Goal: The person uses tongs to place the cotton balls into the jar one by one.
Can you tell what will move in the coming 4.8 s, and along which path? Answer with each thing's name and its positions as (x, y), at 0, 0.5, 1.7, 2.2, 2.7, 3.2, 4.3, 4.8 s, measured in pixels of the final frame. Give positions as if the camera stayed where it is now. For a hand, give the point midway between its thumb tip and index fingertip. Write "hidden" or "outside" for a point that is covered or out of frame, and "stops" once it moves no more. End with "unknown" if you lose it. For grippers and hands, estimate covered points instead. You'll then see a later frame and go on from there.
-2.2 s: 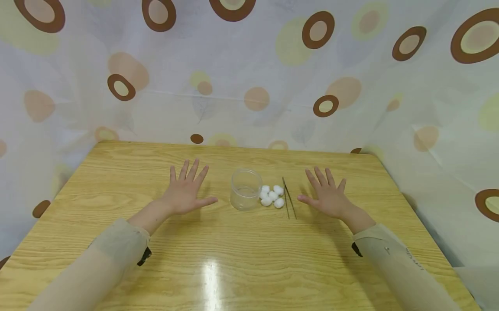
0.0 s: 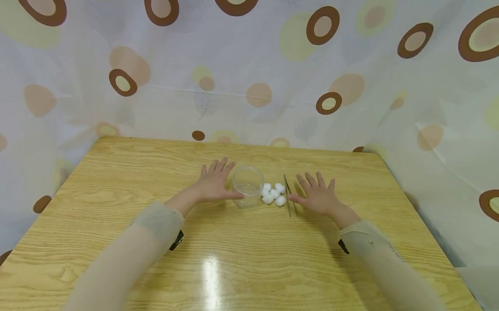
metal tongs: (289, 194) (289, 194) (292, 186) (299, 181) (301, 178) (303, 173) (311, 174) (312, 171)
right hand: (297, 184) (296, 188) (300, 192) (301, 176) (303, 173) (306, 170) (311, 169) (313, 167)

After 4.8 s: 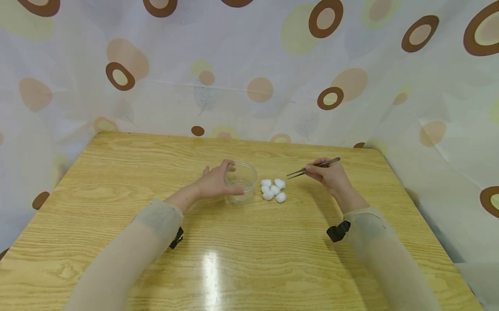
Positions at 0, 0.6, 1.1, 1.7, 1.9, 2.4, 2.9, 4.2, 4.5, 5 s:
metal tongs: (313, 168) (311, 168) (305, 170) (302, 172) (302, 172) (303, 173) (309, 170) (290, 157) (283, 157) (279, 160)
white cotton ball: (280, 183) (280, 183) (280, 183) (279, 184) (279, 183) (280, 183) (283, 176) (262, 163) (255, 164) (249, 170)
right hand: (314, 164) (308, 165) (303, 167) (300, 170) (300, 171) (301, 172) (306, 166) (291, 153) (284, 154) (278, 157)

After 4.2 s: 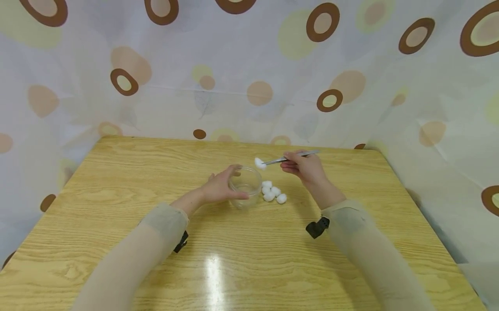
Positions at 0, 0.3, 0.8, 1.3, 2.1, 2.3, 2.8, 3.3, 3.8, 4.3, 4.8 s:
metal tongs: (290, 158) (283, 158) (279, 161) (277, 162) (288, 163) (293, 164) (303, 170) (303, 178) (299, 179) stops
white cotton ball: (260, 163) (253, 164) (248, 170) (246, 195) stops
right hand: (290, 154) (284, 155) (278, 158) (278, 159) (287, 159) (292, 160) (303, 166) (302, 175) (298, 176) stops

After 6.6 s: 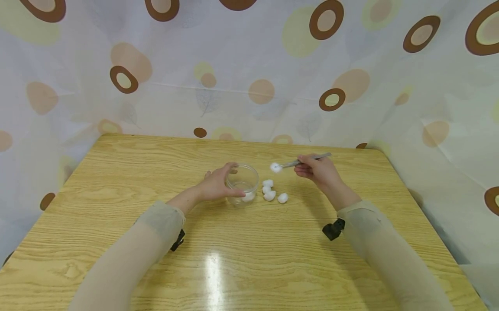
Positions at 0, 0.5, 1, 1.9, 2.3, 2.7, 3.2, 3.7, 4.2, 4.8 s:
metal tongs: (303, 161) (292, 154) (272, 158) (268, 160) (269, 161) (269, 157) (276, 152) (302, 157) (316, 176) (309, 186)
white cotton ball: (276, 167) (263, 161) (246, 169) (242, 172) (243, 172) (238, 185) hidden hidden hidden hidden
right hand: (301, 157) (289, 152) (272, 156) (268, 158) (268, 157) (269, 156) (277, 149) (301, 155) (314, 172) (308, 181)

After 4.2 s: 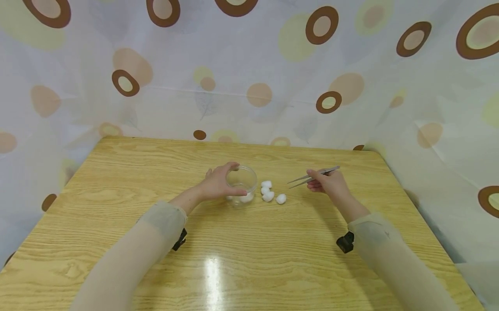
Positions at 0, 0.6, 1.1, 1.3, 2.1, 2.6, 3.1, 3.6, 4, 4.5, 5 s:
metal tongs: (313, 176) (306, 186) (303, 186) (302, 186) (310, 177) (312, 167) (313, 156) (297, 151) (276, 154) (270, 152) (272, 153)
white cotton ball: (281, 199) (281, 199) (279, 198) (279, 198) (285, 185) (285, 176) (283, 165) (267, 159) (247, 164) (241, 163) (236, 184)
right hand: (311, 172) (306, 182) (302, 183) (300, 183) (308, 172) (310, 164) (310, 153) (295, 148) (276, 151) stops

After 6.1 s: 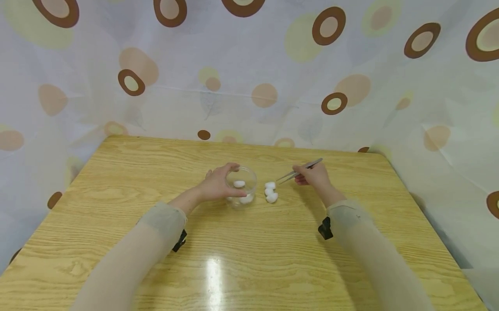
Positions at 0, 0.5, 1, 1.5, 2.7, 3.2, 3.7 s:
metal tongs: (299, 170) (293, 173) (295, 172) (304, 168) (315, 151) (296, 150) (279, 158)
white cotton ball: (270, 185) (270, 185) (272, 184) (278, 177) (282, 158) (265, 160) (250, 172)
right hand: (298, 167) (292, 170) (294, 170) (303, 164) (311, 147) (294, 148) (279, 155)

